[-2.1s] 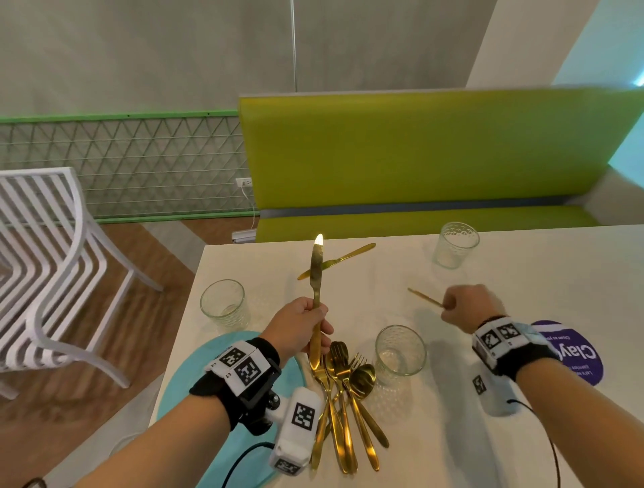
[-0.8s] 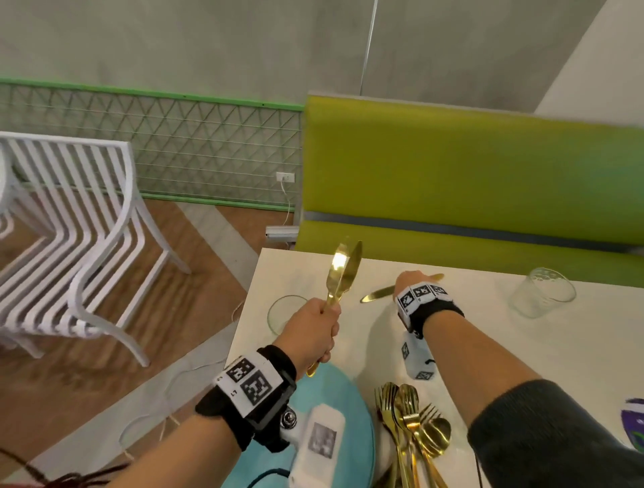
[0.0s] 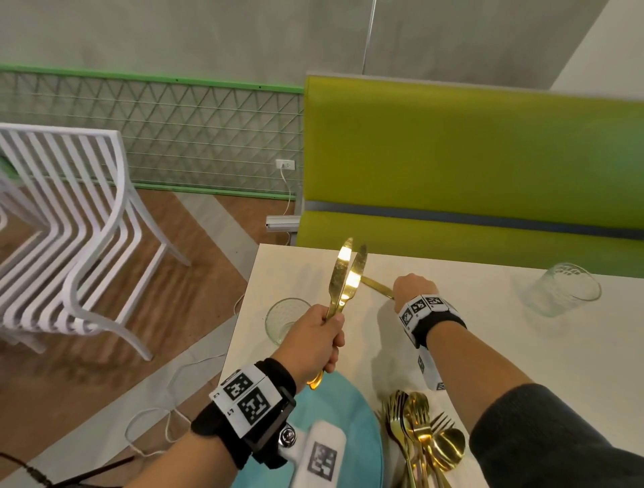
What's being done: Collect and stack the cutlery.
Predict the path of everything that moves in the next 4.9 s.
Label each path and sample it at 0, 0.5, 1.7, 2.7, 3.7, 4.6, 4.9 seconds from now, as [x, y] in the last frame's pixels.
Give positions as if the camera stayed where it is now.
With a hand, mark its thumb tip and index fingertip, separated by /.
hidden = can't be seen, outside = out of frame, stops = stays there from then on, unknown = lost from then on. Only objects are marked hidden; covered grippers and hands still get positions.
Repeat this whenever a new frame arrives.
bunch of gold knives: [336, 307] [329, 319] [516, 460] outside outside [563, 472] [566, 420]
gold knife: [392, 294] [393, 304] outside hidden hidden hidden hidden
left hand: [339, 312]/[343, 324] [333, 326]/[336, 338] [528, 477]/outside outside outside outside [566, 428]/[593, 443]
right hand: [404, 296]/[402, 298] [404, 317]/[407, 312] [535, 479]/outside outside outside outside [567, 463]/outside

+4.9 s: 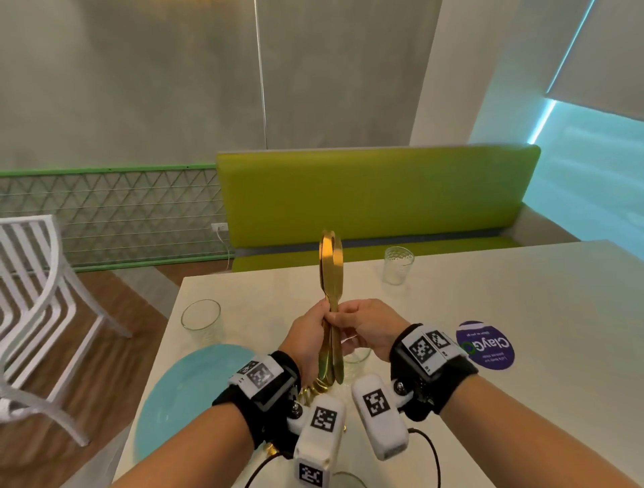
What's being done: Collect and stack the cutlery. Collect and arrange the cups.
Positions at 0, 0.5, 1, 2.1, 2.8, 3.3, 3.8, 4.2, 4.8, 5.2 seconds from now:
bunch of gold knives: [332, 302] [351, 318] [413, 346] [381, 396] [349, 392] [341, 389] stops
clear drinking glass: [355, 355] [355, 355] [355, 355] [354, 342] [300, 310] [304, 300] [298, 284] [278, 284] [272, 286] [272, 285]
clear drinking glass: [396, 266] [396, 266] [396, 266] [396, 266] [396, 266] [396, 266] [396, 266] [397, 265] [317, 281] [310, 281]
left hand: [328, 303]/[352, 313] [357, 291]/[360, 309] [345, 375]/[320, 322] [353, 366]/[349, 332] [311, 330]/[294, 300] [318, 318]/[298, 291] [311, 301]/[294, 277] [294, 293]/[273, 279] [285, 294]/[262, 285] [287, 292]/[249, 285]
right hand: [325, 316]/[323, 324] [345, 324]/[344, 328] [404, 349]/[402, 356] [379, 403]/[384, 406] [343, 393]/[357, 391] [341, 383]/[362, 384] [392, 282]/[421, 272] [385, 277]/[406, 266] [311, 298]/[325, 278] [307, 301]/[321, 278]

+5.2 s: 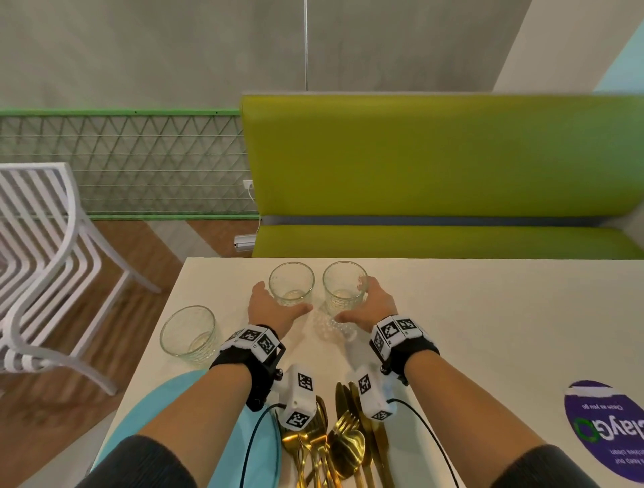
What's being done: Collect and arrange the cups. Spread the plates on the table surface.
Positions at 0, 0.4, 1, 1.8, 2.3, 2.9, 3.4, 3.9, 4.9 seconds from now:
clear drinking glass: [192, 336] [192, 336] [192, 336] [192, 336] [192, 334] [264, 331] [289, 333] stops
clear drinking glass: outside outside outside outside [378, 376] [354, 333] [344, 333] stops
stack of turquoise plates: [191, 448] [191, 448] [191, 448] [191, 448] [191, 448] [191, 448] [191, 448] [191, 448] [187, 467]
left hand: [311, 304]/[262, 283] [301, 335]/[277, 311] outside outside [212, 359]/[174, 338] [270, 361]/[254, 318] [298, 362]/[277, 318] [268, 367]/[247, 315] outside/[122, 484]
right hand: [338, 317]/[361, 283] [396, 360]/[410, 314] outside outside [346, 425]/[380, 368] [340, 363]/[362, 323] [330, 366]/[351, 323] [350, 374]/[370, 321] outside

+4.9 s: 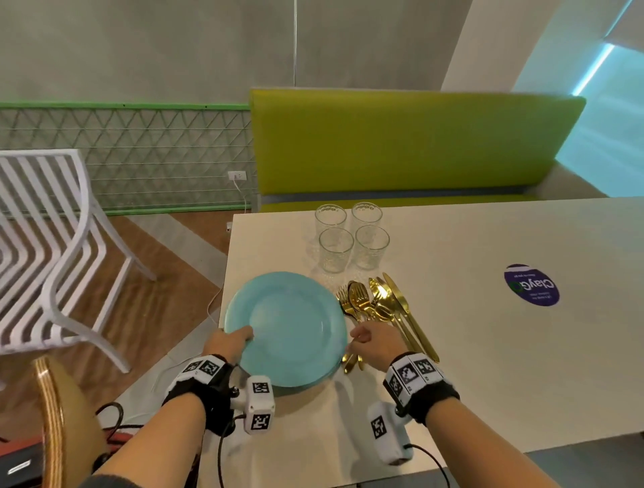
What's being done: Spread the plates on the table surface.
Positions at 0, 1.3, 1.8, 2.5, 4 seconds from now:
stack of turquoise plates: [286, 328] [491, 268] [573, 268] [543, 247] [484, 321]
turquoise plate: hidden hidden [578, 271] outside outside
left hand: [255, 334]/[247, 339] [468, 242]/[454, 244] [556, 225]/[528, 247] [529, 227]/[506, 235] [454, 273]/[452, 279]
right hand: [348, 345]/[352, 334] [567, 278]/[584, 277] outside outside [576, 359]/[569, 360]

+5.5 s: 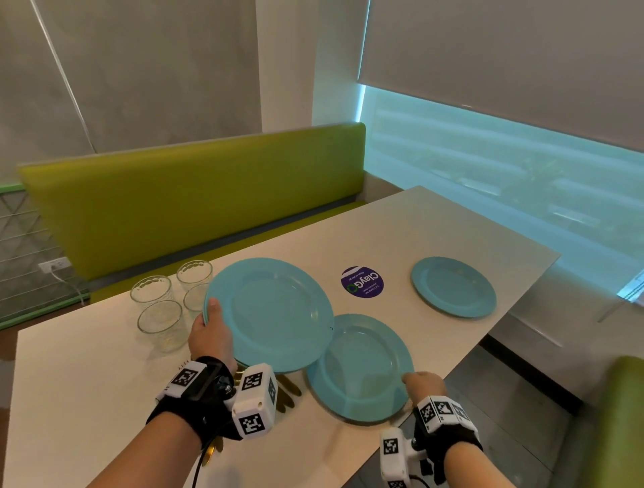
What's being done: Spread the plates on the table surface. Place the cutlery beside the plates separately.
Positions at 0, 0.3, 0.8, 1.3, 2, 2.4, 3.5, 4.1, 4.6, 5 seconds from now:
stack of turquoise plates: [270, 314] [295, 296] [310, 260] [286, 256] [286, 257] [280, 256] [278, 261] stops
turquoise plate: hidden hidden [327, 269] [365, 239] [366, 228] stops
bunch of gold forks and spoons: [229, 408] [229, 408] [229, 408] [229, 408] [229, 408] [229, 408] [229, 408] [229, 408] [229, 408] [212, 393]
left hand: [214, 298]/[225, 301] [227, 277]/[248, 286] [273, 249]/[277, 251] [259, 249]/[256, 255] [260, 252]/[259, 257] [266, 260]/[262, 263] [274, 284]/[274, 288] [227, 349]/[231, 351] [196, 409]/[186, 409] [193, 387]/[206, 398]
right hand: [406, 381]/[405, 387] [382, 308]/[377, 317] [369, 256]/[366, 258] [378, 239]/[377, 239] [370, 236]/[374, 239] [367, 247]/[371, 250] [358, 261]/[359, 263] [274, 341]/[276, 338] [234, 391]/[244, 390] [206, 411]/[233, 391]

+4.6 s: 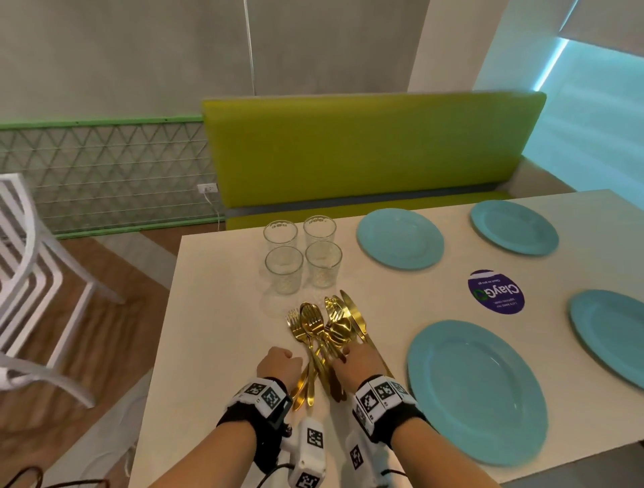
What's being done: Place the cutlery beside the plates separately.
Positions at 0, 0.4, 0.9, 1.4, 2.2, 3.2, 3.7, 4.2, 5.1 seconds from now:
bunch of gold forks and spoons: [318, 349] [315, 351] [310, 354] [304, 352] [307, 338] [369, 310] [408, 304] [402, 308] [359, 347]
gold spoon: hidden hidden hidden hidden hidden [456, 311] [556, 356] [552, 359] [564, 383]
left hand: [297, 357]/[288, 352] [299, 336]/[308, 351] [273, 334]/[284, 353] [258, 342]/[269, 361] [313, 329]/[328, 339] [391, 306]/[400, 312] [438, 289]/[444, 297] [431, 295]/[442, 304] [382, 347]/[389, 354]
right hand: [334, 356]/[342, 358] [305, 362]/[331, 354] [302, 363]/[314, 366] [299, 361]/[307, 368] [304, 349]/[304, 344] [428, 310]/[434, 322] [542, 355]/[538, 359] [536, 350]/[536, 357] [380, 355]/[382, 371]

